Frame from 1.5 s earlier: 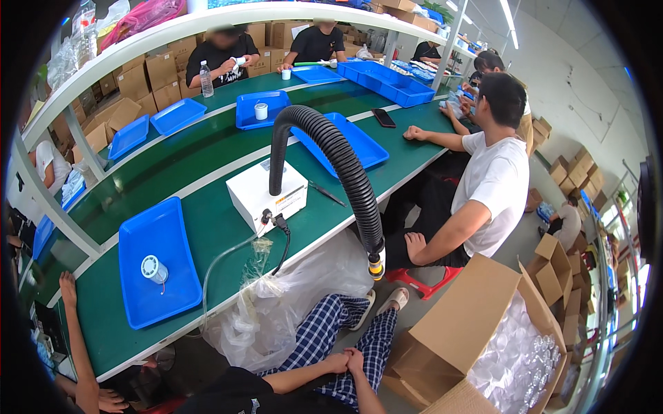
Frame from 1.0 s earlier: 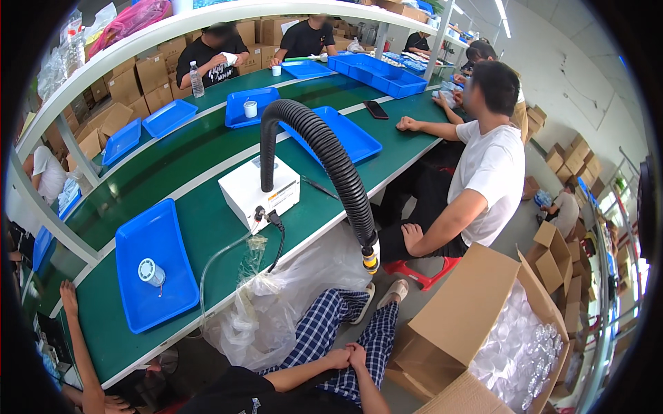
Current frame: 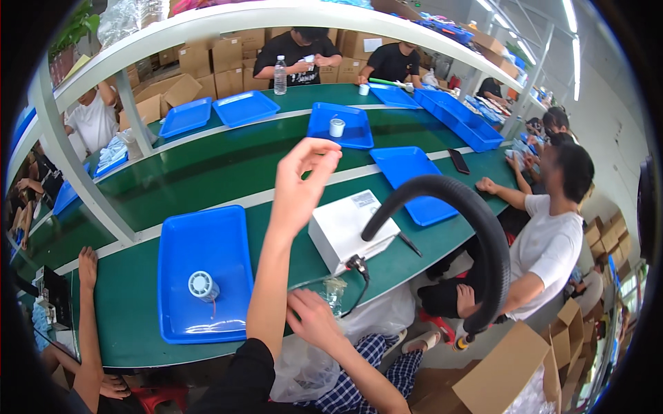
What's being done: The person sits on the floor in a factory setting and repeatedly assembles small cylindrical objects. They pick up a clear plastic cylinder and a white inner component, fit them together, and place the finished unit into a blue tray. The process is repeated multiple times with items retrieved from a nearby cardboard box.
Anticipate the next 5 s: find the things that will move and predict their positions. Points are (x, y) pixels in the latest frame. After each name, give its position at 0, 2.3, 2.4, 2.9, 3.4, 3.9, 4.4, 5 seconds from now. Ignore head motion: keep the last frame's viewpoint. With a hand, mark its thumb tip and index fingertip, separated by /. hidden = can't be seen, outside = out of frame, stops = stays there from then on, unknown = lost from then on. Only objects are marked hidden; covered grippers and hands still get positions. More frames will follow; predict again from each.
white cylindrical component with wires: (337, 127) (318, 138) (323, 137) (301, 156) (281, 249) (348, 335) (338, 352) (377, 357)
left hand: (330, 154)/(332, 150) (324, 140)/(308, 132) (326, 134)/(310, 130) (283, 141)/(293, 146) (267, 243)/(286, 236) (350, 338)/(351, 324) (333, 338)/(340, 343) (377, 362)/(379, 356)
right hand: (289, 307)/(283, 291) (238, 246)/(238, 241) (240, 246)/(239, 241) (247, 227)/(250, 224) (272, 280)/(276, 267) outside/(399, 412) outside/(508, 410) outside

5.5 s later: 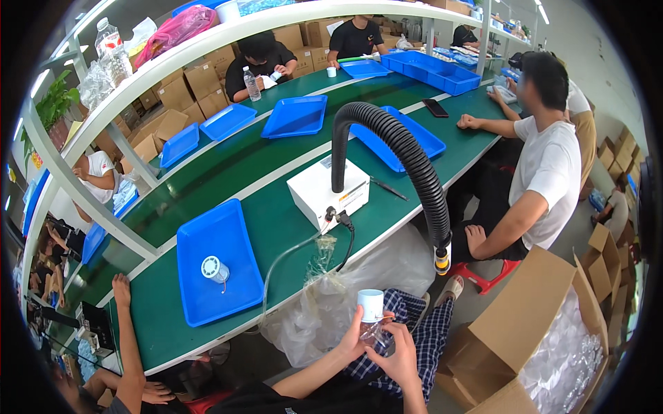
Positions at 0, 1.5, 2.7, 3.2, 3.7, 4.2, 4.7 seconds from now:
white cylindrical component with wires: (370, 305) (444, 266) (450, 293) (411, 343) (414, 326) (416, 329) (421, 323)
clear plastic cylinder cover: (372, 333) (367, 339) (374, 316) (391, 317) (398, 319) (409, 326) (416, 321)
left hand: (358, 304)/(385, 307) (364, 328)/(377, 334) (365, 307)/(378, 305) (388, 319)/(397, 298) (393, 334)/(400, 303) (409, 343)/(412, 308) (401, 304)/(419, 301)
right hand: (370, 350)/(389, 326) (449, 272)/(451, 263) (458, 300)/(461, 282) (410, 350)/(417, 325) (412, 340)/(432, 315) (416, 341)/(435, 314) (423, 332)/(435, 311)

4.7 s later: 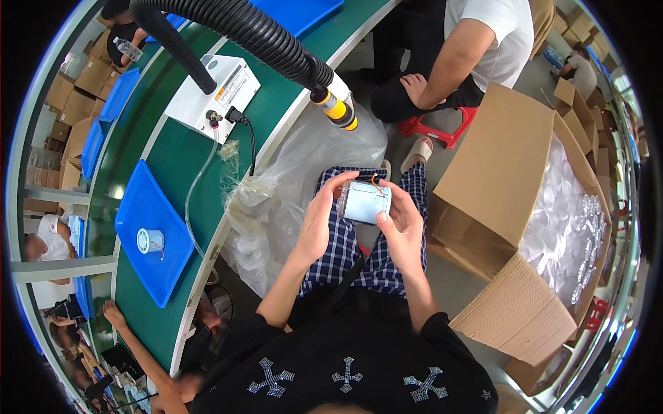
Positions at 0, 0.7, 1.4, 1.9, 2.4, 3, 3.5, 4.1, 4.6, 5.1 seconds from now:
white cylindrical component with wires: (367, 203) (374, 129) (350, 160) (364, 194) (370, 204) (363, 194) (371, 203) (363, 139) (359, 169) (370, 196)
clear plastic cylinder cover: (360, 202) (370, 128) (347, 159) (362, 194) (368, 204) (362, 193) (370, 201) (363, 139) (359, 168) (371, 194)
left hand: (327, 188)/(355, 175) (348, 106)/(364, 107) (334, 160)/(335, 129) (349, 219)/(350, 157) (355, 229)/(352, 171) (366, 227)/(336, 164) (369, 230)/(356, 173) (370, 160)/(352, 107) (360, 197)/(342, 138) (371, 227)/(354, 166)
right hand: (373, 214)/(383, 181) (387, 131)/(390, 117) (355, 190)/(368, 139) (361, 241)/(388, 162) (370, 241)/(382, 175) (382, 238)/(387, 189) (395, 163)/(365, 160) (382, 125)/(364, 113) (383, 142)/(356, 135) (395, 181)/(375, 144)

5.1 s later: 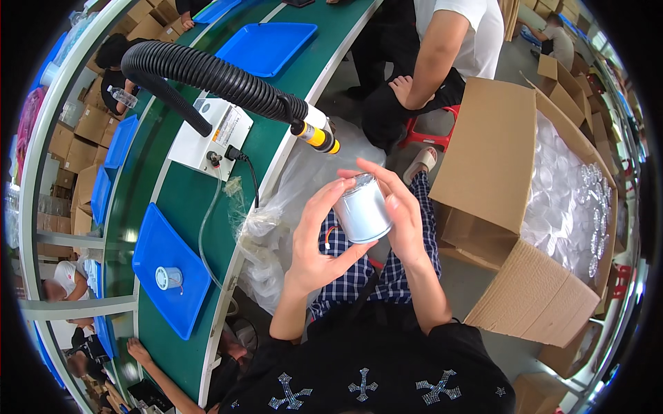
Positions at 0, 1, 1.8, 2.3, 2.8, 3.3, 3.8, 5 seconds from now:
white cylindrical component with wires: (363, 210) (349, 229) (348, 247) (357, 240) (375, 237) (376, 244) stops
clear plastic cylinder cover: (363, 209) (348, 227) (348, 245) (357, 239) (375, 236) (376, 243) (377, 241) (373, 244)
left hand: (370, 239)/(342, 186) (334, 268)/(317, 190) (347, 286)/(329, 213) (348, 275)/(334, 206) (382, 265)/(352, 213) (379, 262)/(352, 209) (379, 274)/(349, 220) (375, 266)/(348, 221)
right hand: (383, 193)/(360, 162) (359, 269)/(365, 181) (361, 279)/(350, 200) (358, 278)/(356, 200) (408, 219)/(360, 202) (435, 225)/(377, 205) (438, 230)/(375, 201) (415, 224)/(365, 210)

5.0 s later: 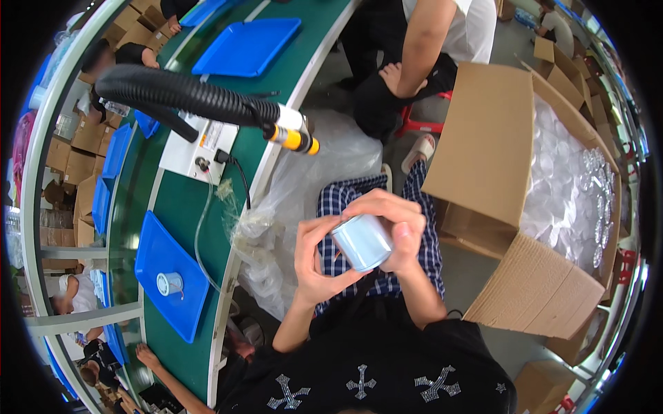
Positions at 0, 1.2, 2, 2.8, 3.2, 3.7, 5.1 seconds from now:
white cylindrical component with wires: (363, 242) (175, 302) (175, 302) (175, 302) (175, 302) hidden hidden
clear plastic cylinder cover: (363, 242) (175, 302) (175, 302) (175, 302) (175, 302) hidden hidden
white cylindrical component with wires: hidden (151, 110) (151, 110) (151, 110) (151, 111) (150, 113) (147, 139)
white cylindrical component with wires: hidden (165, 98) (165, 98) (165, 98) (165, 98) (163, 107) (162, 142)
left hand: (366, 264)/(335, 220) (235, 268)/(234, 279) (177, 212)/(169, 216) (179, 139)/(178, 140) (170, 105)/(155, 101) (171, 100)/(163, 108) (155, 133)/(148, 144)
right hand: (400, 224)/(350, 209) (388, 221)/(386, 222) (394, 224)/(392, 226) (270, 122)/(267, 121) (268, 128)/(267, 130) (266, 133)/(267, 133) (257, 125)/(258, 125)

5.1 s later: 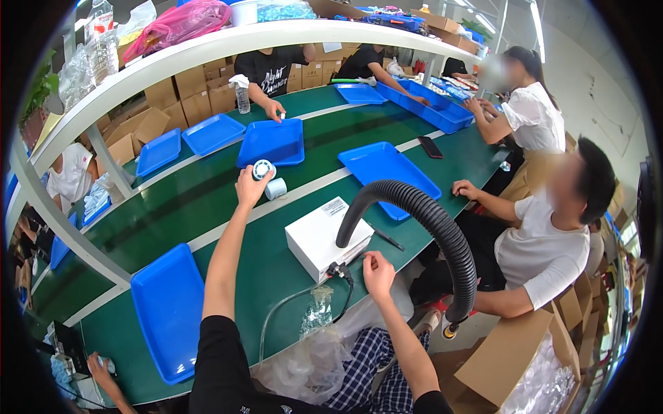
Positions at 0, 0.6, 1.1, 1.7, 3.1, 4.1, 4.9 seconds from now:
white cylindrical component with wires: (263, 170) (273, 174) (273, 243) (274, 262) (260, 304) (251, 305) (439, 323)
white cylindrical component with wires: (276, 188) (274, 194) (256, 264) hidden (268, 270) stops
clear plastic cylinder cover: hidden hidden hidden hidden (409, 381) (335, 381) (367, 384)
left hand: (273, 172)/(257, 171) (282, 179)/(265, 175) (281, 251)/(258, 240) (278, 262)/(258, 244) (410, 400)/(407, 366) (349, 394)/(331, 367) (373, 399)/(366, 371)
right hand: (369, 256)/(368, 256) (367, 257)/(367, 256) (369, 277)/(368, 275) outside (427, 388)/(422, 370) (261, 309)/(249, 285) (428, 329)/(442, 319)

